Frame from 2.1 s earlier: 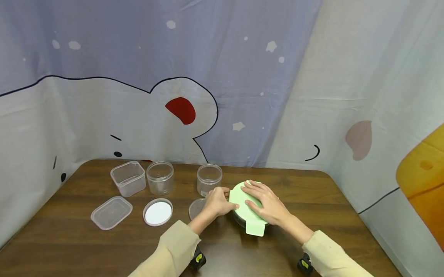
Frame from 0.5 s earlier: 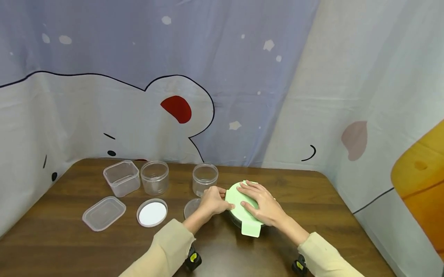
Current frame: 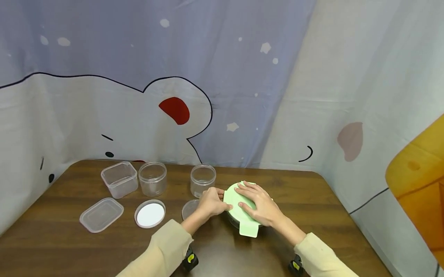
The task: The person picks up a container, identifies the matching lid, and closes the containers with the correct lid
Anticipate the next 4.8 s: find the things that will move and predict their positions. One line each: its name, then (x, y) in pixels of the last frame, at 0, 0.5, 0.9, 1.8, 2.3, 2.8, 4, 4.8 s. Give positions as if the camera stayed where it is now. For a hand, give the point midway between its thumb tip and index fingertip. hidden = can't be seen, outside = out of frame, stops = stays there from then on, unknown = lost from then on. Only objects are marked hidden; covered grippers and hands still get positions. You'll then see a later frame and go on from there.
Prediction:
left hand: (229, 200) (230, 200) (230, 198) (232, 193) (237, 203) (249, 224) stops

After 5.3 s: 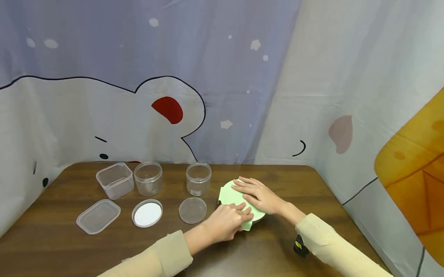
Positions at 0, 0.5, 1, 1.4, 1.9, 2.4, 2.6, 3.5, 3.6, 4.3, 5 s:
round food container with light green snap lid: (243, 203) (243, 202) (242, 201) (243, 201) (243, 201) (244, 200) (245, 201) (251, 197) (254, 196) (263, 190) (265, 191)
left hand: (247, 220) (245, 218) (245, 216) (245, 216) (245, 216) (245, 217) (246, 217) (249, 221) (248, 222) (221, 199) (190, 183)

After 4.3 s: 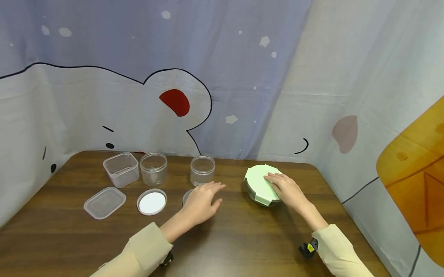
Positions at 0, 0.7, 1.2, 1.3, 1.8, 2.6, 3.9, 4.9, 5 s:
clear round plastic jar with label: (203, 172) (203, 172) (203, 172) (203, 172) (202, 172) (200, 172) (196, 176) (197, 180) (198, 181)
clear round screw lid: (195, 201) (195, 201) (195, 201) (195, 201) (195, 201) (196, 201) (207, 206) (221, 185) (222, 184)
left hand: (224, 192) (195, 175) (196, 167) (197, 167) (199, 167) (198, 168) (194, 172) (196, 177) (197, 178)
right hand: (265, 180) (237, 174) (213, 181) (211, 183) (205, 193) (201, 198) (208, 204) (219, 183) (218, 181)

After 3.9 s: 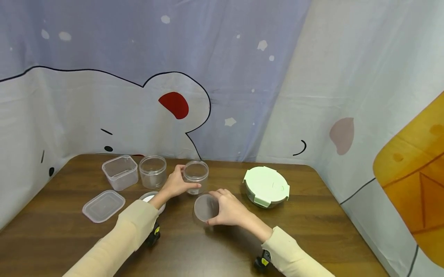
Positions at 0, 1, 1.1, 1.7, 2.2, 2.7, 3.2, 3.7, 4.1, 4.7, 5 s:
clear round plastic jar with label: (196, 178) (197, 182) (198, 183) (201, 189) stops
clear round screw lid: (207, 208) (220, 187) (221, 186) (220, 178) (213, 173) (207, 176) (204, 179) stops
left hand: (193, 174) (195, 179) (196, 180) (200, 187) stops
right hand: (207, 206) (218, 184) (217, 183) (217, 176) (214, 174) (209, 179) (208, 183) stops

